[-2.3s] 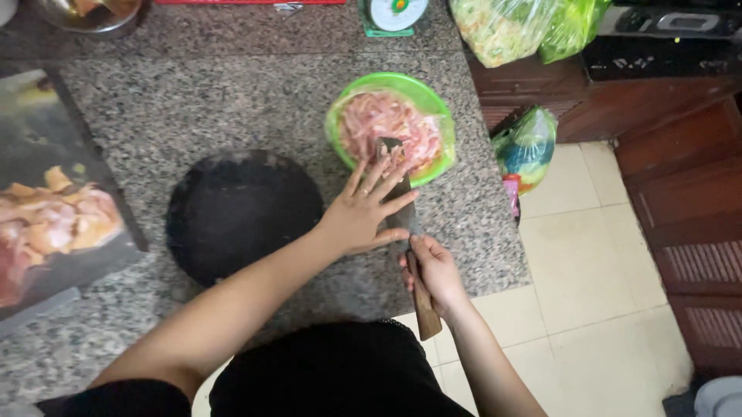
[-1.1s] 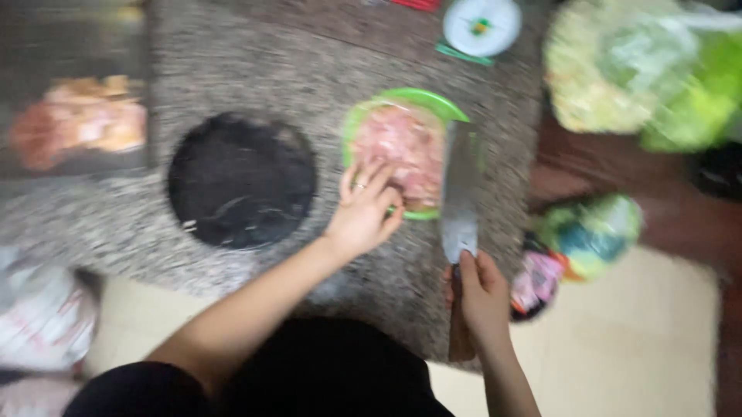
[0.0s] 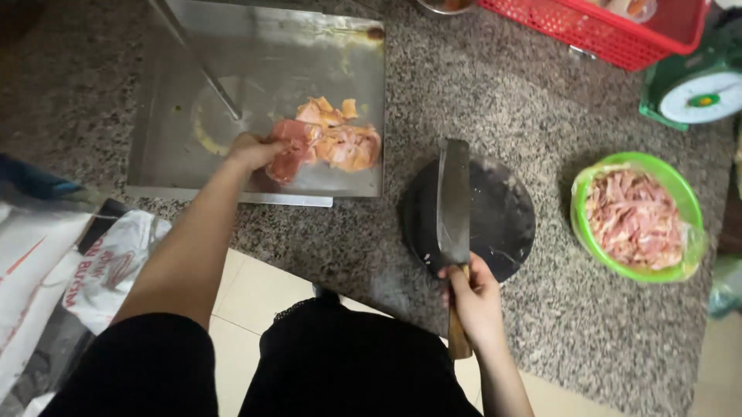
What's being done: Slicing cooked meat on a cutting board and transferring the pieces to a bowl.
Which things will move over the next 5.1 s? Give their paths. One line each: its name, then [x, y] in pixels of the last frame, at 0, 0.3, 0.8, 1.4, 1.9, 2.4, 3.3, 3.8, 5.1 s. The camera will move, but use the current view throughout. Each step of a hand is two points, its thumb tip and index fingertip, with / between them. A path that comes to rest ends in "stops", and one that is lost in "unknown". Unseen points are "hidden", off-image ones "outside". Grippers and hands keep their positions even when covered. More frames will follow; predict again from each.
cleaver with wooden handle: [454, 237] [452, 233] [448, 239] [434, 246] [429, 247] [424, 243] [424, 241] [415, 218] [426, 247]
pink slab of cooked meat: [290, 148] [295, 143] [373, 185] [427, 218] [427, 220] [429, 217] stops
left hand: [287, 149]/[273, 154] [294, 147]/[276, 139] [362, 174]/[352, 164] [409, 231]/[409, 211] [409, 230]/[409, 220] [413, 224]/[413, 215] [420, 220]/[419, 217] [418, 219]/[420, 211] [417, 222]/[413, 214]
right hand: [455, 272]/[451, 256] [450, 261]/[451, 246] [448, 269]/[446, 254] [436, 276]/[438, 257] [438, 284]/[439, 264] [438, 302]/[436, 271] [439, 300]/[438, 269] [430, 264]/[427, 240] [447, 309]/[439, 275]

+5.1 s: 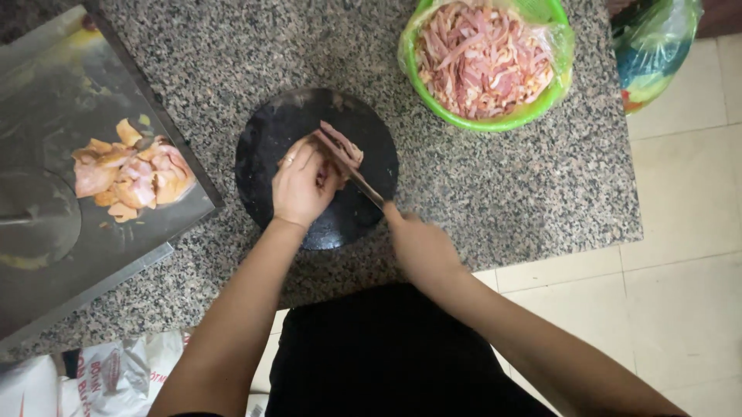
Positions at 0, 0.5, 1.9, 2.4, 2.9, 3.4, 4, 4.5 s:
cleaver with wooden handle: [363, 184] [359, 175] [337, 149] [365, 163] [338, 150] [343, 156] [358, 177] [359, 179]
right hand: [408, 238]/[390, 205] [396, 221]/[381, 193] [369, 180]/[349, 155] [398, 206]/[388, 183] [370, 187]/[361, 167] [376, 191]/[367, 178] [401, 221]/[386, 197] [403, 221]/[388, 196]

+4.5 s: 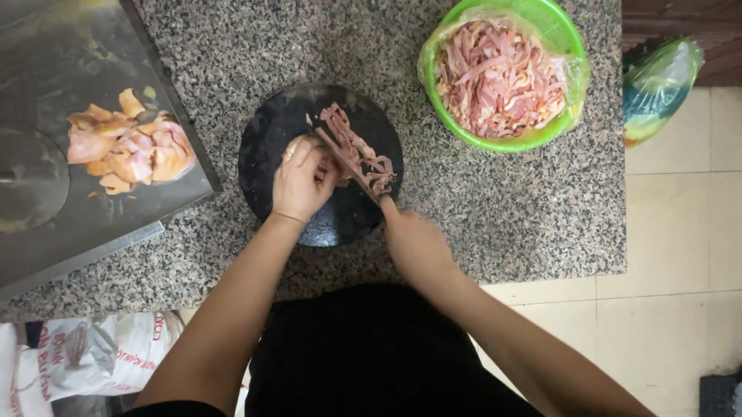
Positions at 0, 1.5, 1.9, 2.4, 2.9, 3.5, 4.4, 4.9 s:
cleaver with wooden handle: [362, 180] [361, 179] [351, 163] [345, 162] [362, 174] [359, 182] stops
right hand: [400, 226]/[388, 199] [399, 224]/[385, 199] [384, 205]/[372, 181] [379, 205]/[363, 172] [394, 214]/[387, 189] [396, 232]/[386, 210] [396, 234]/[388, 211] [389, 227]/[377, 202]

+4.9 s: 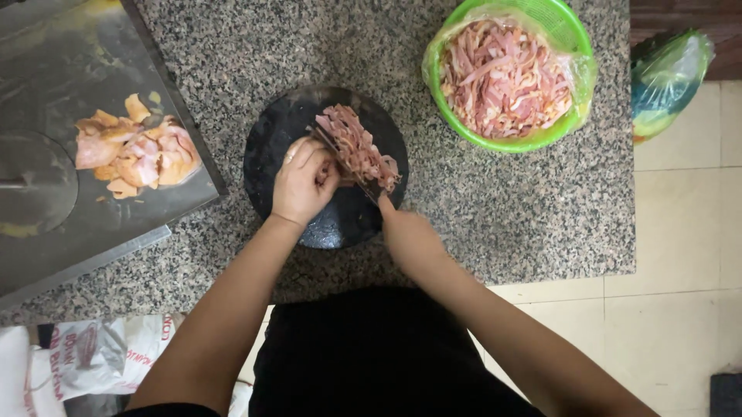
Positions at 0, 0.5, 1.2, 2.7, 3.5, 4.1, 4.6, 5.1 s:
cleaver with wooden handle: [362, 180] [366, 173] [361, 175] [342, 157] [362, 181] [366, 180] [339, 153] [342, 156]
right hand: [395, 224]/[382, 199] [394, 213]/[390, 186] [392, 219]/[385, 189] [369, 191]/[361, 169] [389, 227]/[383, 199] [392, 220]/[390, 196] [366, 187]/[357, 167] [366, 192]/[367, 180]

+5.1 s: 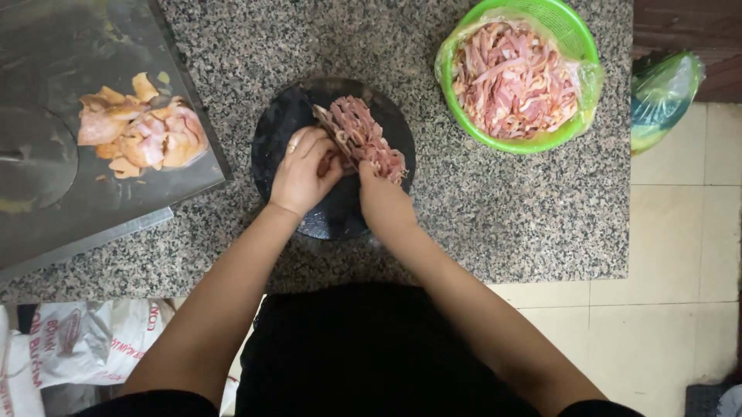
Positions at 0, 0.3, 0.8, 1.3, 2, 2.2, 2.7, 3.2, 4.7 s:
cleaver with wooden handle: [347, 149] [369, 178] [360, 176] [358, 165] [353, 169] [343, 147] [343, 155] [337, 148] [338, 150]
right hand: [368, 187]/[370, 175] [396, 224]/[395, 209] [384, 216]/[376, 183] [385, 211]/[374, 197] [381, 211]/[375, 182] [370, 182]/[363, 172] [364, 193]/[359, 171] [362, 182]/[355, 166] [364, 191]/[358, 176]

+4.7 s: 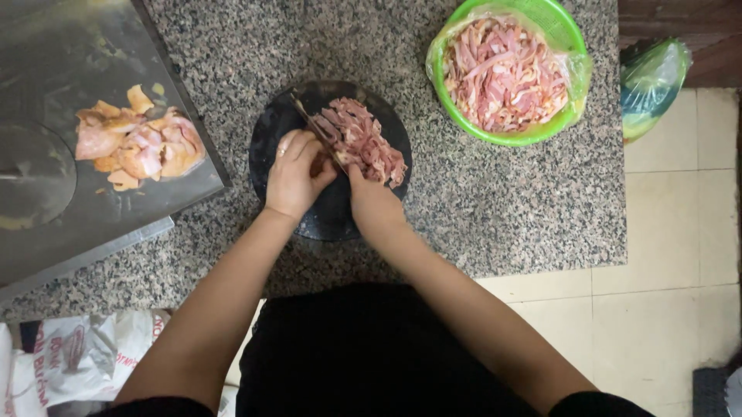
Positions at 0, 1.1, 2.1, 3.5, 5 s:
cleaver with wooden handle: [334, 152] [355, 185] [345, 175] [325, 150] [353, 189]
right hand: [362, 191]/[355, 176] [385, 227]/[383, 213] [374, 217]/[364, 196] [356, 186]/[346, 172] [382, 230]/[381, 210]

